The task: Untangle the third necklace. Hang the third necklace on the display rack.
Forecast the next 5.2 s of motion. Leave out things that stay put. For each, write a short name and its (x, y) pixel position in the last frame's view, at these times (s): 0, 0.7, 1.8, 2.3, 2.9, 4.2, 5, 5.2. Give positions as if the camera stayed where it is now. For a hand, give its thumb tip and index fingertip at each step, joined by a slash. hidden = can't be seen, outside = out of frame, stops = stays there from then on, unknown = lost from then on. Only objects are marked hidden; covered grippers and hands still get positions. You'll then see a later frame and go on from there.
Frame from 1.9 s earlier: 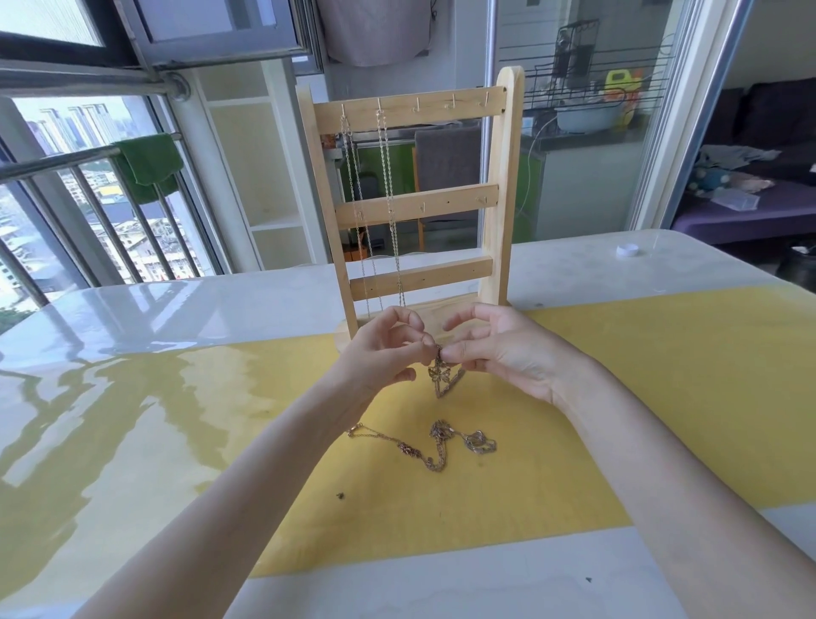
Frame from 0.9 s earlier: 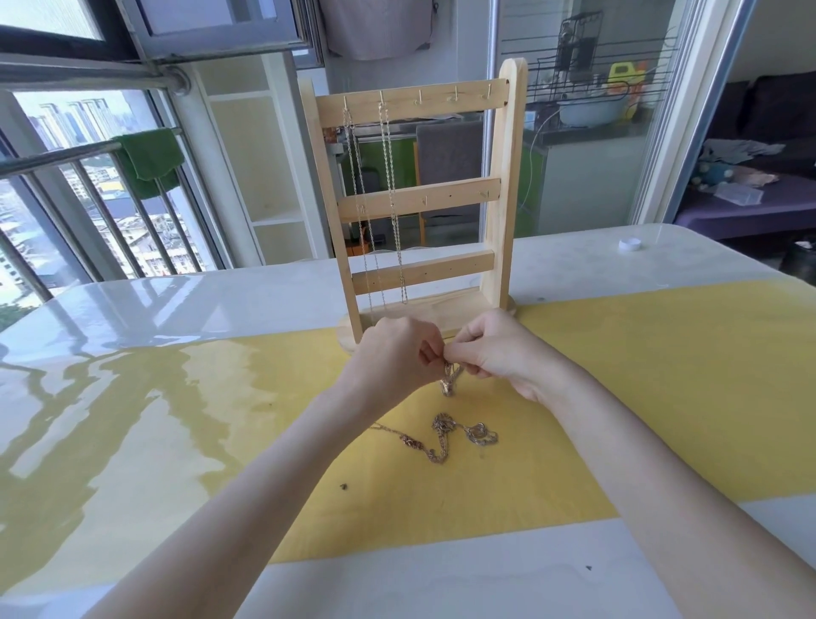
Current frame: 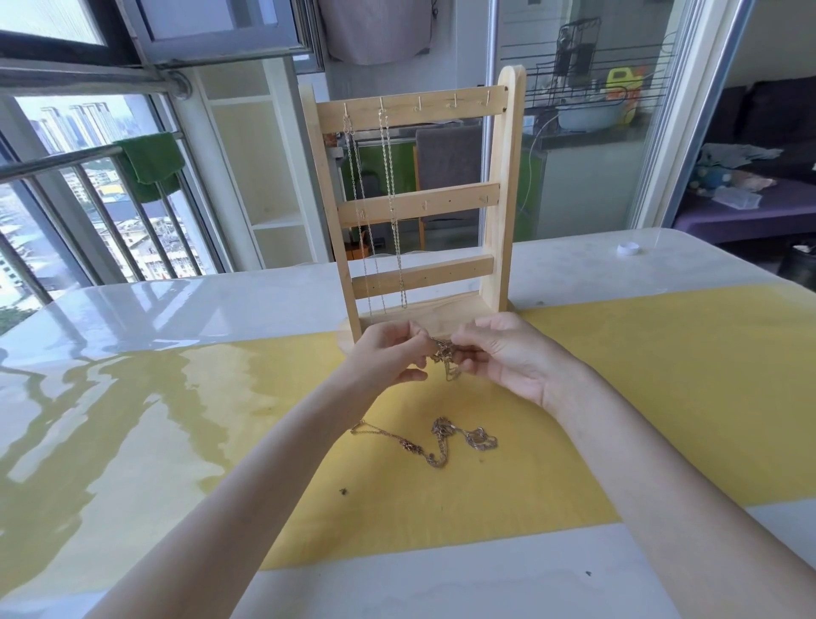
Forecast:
chain necklace with star-shaped pendant: (445, 357) (443, 346) (427, 336) (441, 347) (440, 347) (446, 323) (454, 286) (464, 279)
left hand: (434, 340)/(431, 349) (426, 339)/(417, 325) (398, 266)/(426, 247) (431, 342)/(445, 334) (464, 312)/(464, 299) (456, 284)/(462, 289) (431, 275)/(446, 294) (425, 230)/(439, 247)
right hand: (443, 340)/(448, 341) (447, 340)/(456, 324) (457, 362)/(447, 359) (470, 303)/(463, 299) (456, 284)/(441, 282) (468, 263)/(453, 249) (525, 270)/(510, 257) (531, 306)/(511, 299)

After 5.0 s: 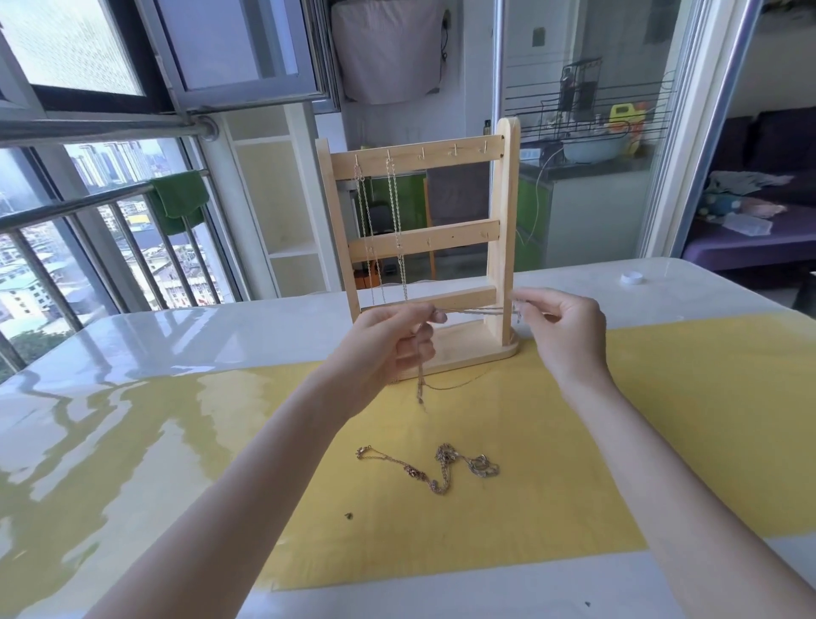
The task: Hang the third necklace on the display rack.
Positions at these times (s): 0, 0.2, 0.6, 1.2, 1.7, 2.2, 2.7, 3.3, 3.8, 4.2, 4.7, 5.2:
chain necklace with star-shaped pendant: (456, 316) (466, 310) (457, 320) (430, 347) (434, 339) (449, 303) (426, 336) (394, 325) (394, 323) (422, 337) (384, 333) (417, 282)
left hand: (434, 307)/(448, 325) (427, 267)/(439, 282) (417, 254)/(420, 283) (455, 225)/(443, 249) (451, 222)/(439, 237) (437, 165)/(442, 174) (416, 185)/(436, 197) (415, 205)/(433, 226) (444, 225)/(450, 248) (441, 210)/(448, 225) (431, 211)/(440, 223) (425, 164)/(432, 186)
right hand: (525, 302)/(511, 289) (532, 336)/(513, 329) (525, 356)/(502, 353) (441, 257)/(420, 271) (430, 246)/(416, 242) (450, 212)/(435, 220) (442, 210)/(442, 207) (435, 197)/(427, 197) (448, 215)/(455, 196) (466, 210)/(481, 193) (429, 225)/(419, 228) (434, 166)/(426, 187)

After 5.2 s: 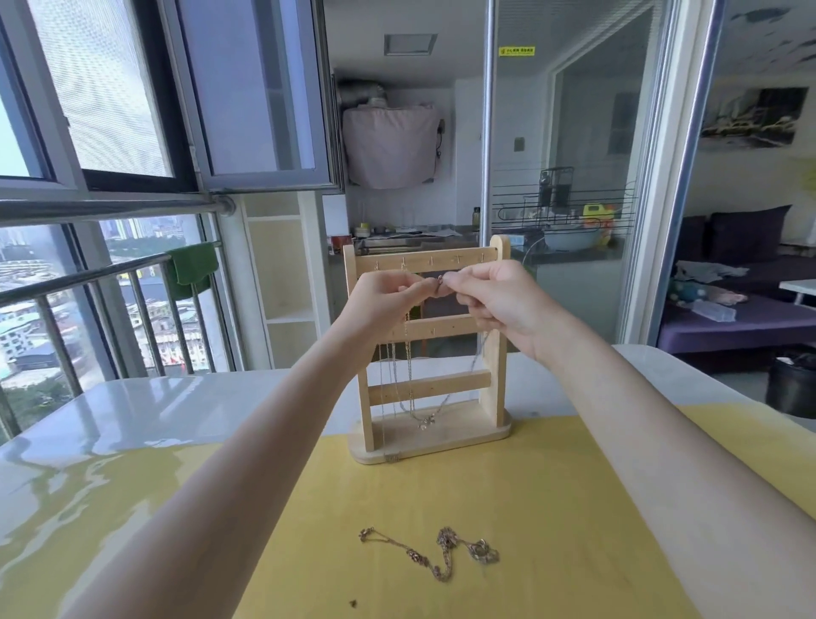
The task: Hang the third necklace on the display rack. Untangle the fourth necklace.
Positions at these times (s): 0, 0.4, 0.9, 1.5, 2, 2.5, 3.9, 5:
chain necklace with star-shaped pendant: (427, 370) (433, 335) (438, 346) stops
thin necklace with dark beads: (416, 556) (416, 556) (416, 556) (416, 556) (416, 556) (444, 559) (456, 510) (466, 526)
silver chain necklace with round pendant: (469, 546) (469, 546) (469, 546) (469, 546) (469, 546) hidden (430, 504) hidden
left hand: (436, 275)/(441, 291) (416, 262)/(422, 273) (425, 304)/(432, 307) (426, 401)/(431, 405) (426, 414)/(427, 417) (440, 529)/(447, 525) (393, 423)/(401, 437) (461, 502)/(457, 495)
right hand: (443, 276)/(436, 293) (429, 238)/(429, 243) (444, 291)/(441, 297) (428, 407)/(431, 408) (442, 409)/(444, 409) (456, 532)/(451, 534) (492, 461)/(496, 467) (461, 491)/(454, 495)

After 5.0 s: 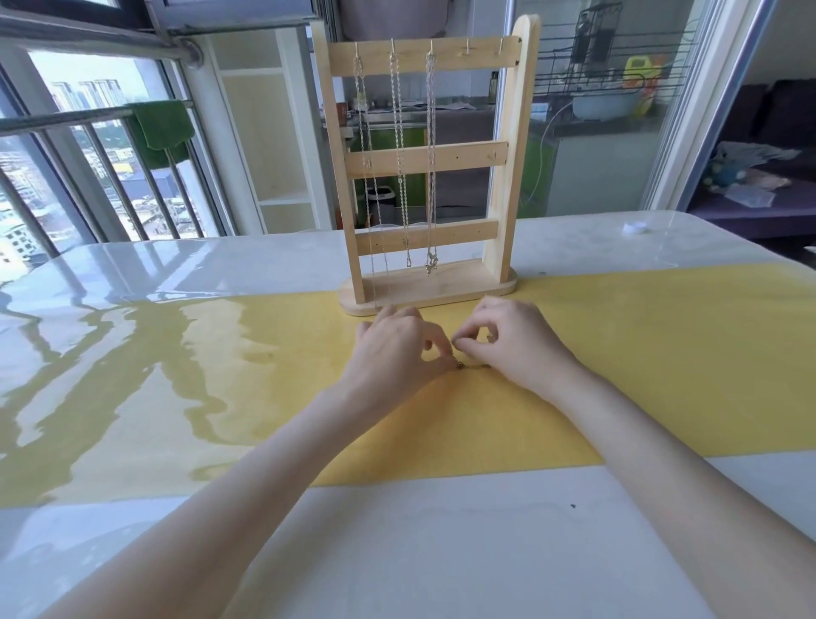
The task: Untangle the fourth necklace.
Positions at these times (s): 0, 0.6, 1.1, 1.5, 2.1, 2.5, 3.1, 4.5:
thin necklace with dark beads: (459, 365) (466, 352) (468, 341) (455, 345) (440, 323) (459, 333) (454, 320) (454, 354)
left hand: (456, 348)/(451, 344) (459, 346)/(460, 351) (464, 316)/(466, 324) (458, 320)/(452, 310) (426, 287)/(430, 288) (434, 310)/(438, 315) (421, 315)/(437, 329) (450, 331)/(450, 331)
right hand: (457, 339)/(448, 343) (461, 346)/(459, 343) (461, 318)/(458, 326) (464, 317)/(453, 329) (454, 364)/(451, 354) (461, 323)/(464, 323) (477, 307)/(482, 309) (450, 334)/(454, 340)

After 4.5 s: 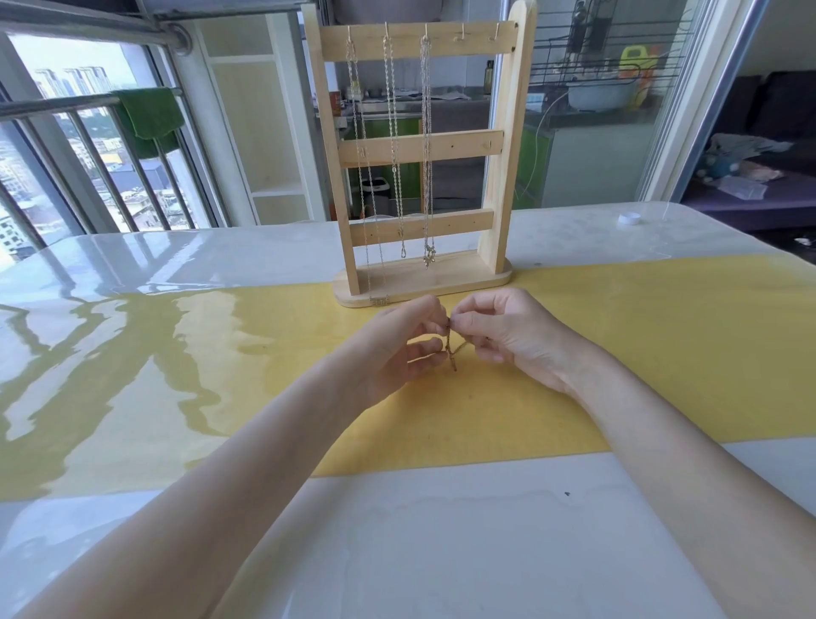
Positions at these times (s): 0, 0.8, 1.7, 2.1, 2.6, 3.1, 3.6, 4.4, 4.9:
thin necklace with dark beads: (450, 345) (462, 339) (459, 357) (460, 348) (461, 338) (464, 337) (468, 341) (461, 338) (453, 348)
left hand: (446, 322)/(445, 322) (461, 323)/(458, 318) (461, 336)/(453, 344) (443, 309)/(437, 317) (456, 317)/(446, 291) (443, 292)/(431, 271) (464, 315)/(450, 281) (445, 300)/(430, 282) (447, 317)/(431, 284)
right hand: (445, 325)/(450, 331) (456, 315)/(469, 303) (449, 329)/(449, 315) (452, 323)/(459, 304) (450, 307)/(458, 283) (453, 302)/(454, 279) (452, 307)/(449, 287) (447, 297)/(450, 267) (447, 323)/(444, 288)

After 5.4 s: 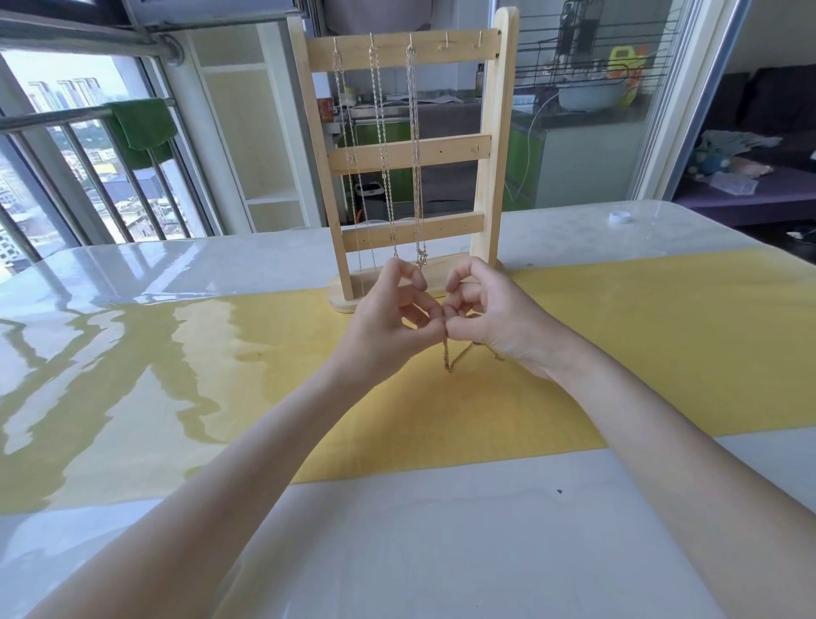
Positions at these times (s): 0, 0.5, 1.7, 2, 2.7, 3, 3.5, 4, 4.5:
thin necklace with dark beads: (450, 356) (443, 339) (458, 343) (457, 350) (455, 349) (454, 356) (462, 353) stops
left hand: (442, 318)/(422, 292) (440, 299)/(407, 281) (436, 314)/(421, 291) (451, 326)/(439, 286) (448, 322)/(439, 284) (449, 330)/(437, 288) (456, 339)/(449, 305) (444, 336)/(439, 307) (456, 315)/(455, 319)
right hand: (441, 326)/(446, 292) (441, 299)/(450, 268) (452, 320)/(461, 291) (446, 319)/(456, 290) (452, 324)/(451, 294) (451, 327)/(449, 295) (445, 343)/(440, 313) (445, 315)/(457, 293) (448, 309)/(459, 287)

